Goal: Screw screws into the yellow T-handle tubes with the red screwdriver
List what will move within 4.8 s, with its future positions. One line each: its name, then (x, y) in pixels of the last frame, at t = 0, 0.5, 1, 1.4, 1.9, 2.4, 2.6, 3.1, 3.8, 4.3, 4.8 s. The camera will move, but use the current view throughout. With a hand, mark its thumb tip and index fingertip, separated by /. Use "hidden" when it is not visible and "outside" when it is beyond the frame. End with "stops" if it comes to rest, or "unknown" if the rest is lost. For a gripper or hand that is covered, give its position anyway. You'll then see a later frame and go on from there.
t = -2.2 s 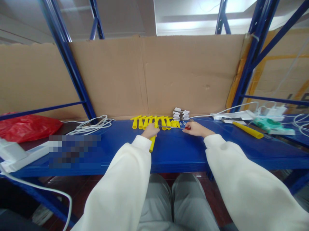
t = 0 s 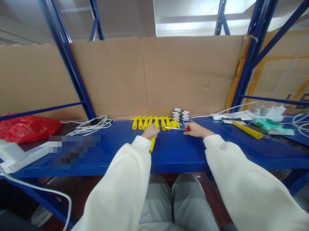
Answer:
left hand: (157, 132)/(160, 131) (158, 132)/(160, 131) (158, 131)/(160, 131) (158, 132)/(160, 130) (162, 130)/(163, 130) (167, 134)/(168, 133) stops
right hand: (184, 133)/(186, 131) (185, 133)/(186, 129) (189, 132)/(186, 131) (188, 132)/(184, 132) (185, 131)/(182, 131) (175, 128)/(174, 130) (173, 129)/(172, 131) (173, 129)/(174, 132) (174, 129)/(174, 132) (177, 127)/(176, 129) (191, 122)/(189, 124)

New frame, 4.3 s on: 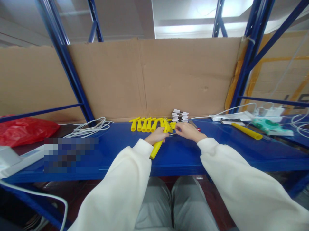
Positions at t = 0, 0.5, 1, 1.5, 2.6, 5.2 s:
yellow T-handle tube: (158, 143) (159, 143) (160, 143) (160, 144) (158, 142) (152, 139)
red-handled screwdriver: (181, 133) (181, 133) (181, 133) (181, 133) (183, 132) (182, 125)
left hand: (167, 136)/(167, 137) (168, 136)/(168, 136) (168, 136)/(168, 137) (168, 136)/(168, 137) (165, 135)/(165, 134) (157, 130)/(154, 124)
right hand: (177, 129)/(176, 130) (190, 123)/(189, 126) (188, 124)/(187, 126) (186, 124)/(186, 126) (186, 129)/(187, 131) (185, 127)/(187, 125)

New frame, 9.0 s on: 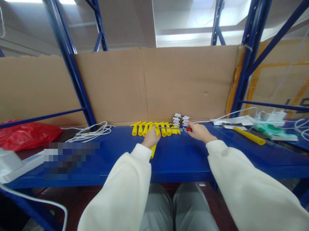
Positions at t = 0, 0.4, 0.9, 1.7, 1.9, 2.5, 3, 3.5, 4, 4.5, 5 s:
right hand: (188, 130)/(187, 128) (187, 131)/(187, 131) (189, 129)/(187, 128) (189, 130)/(188, 129) (188, 132)/(187, 131) stops

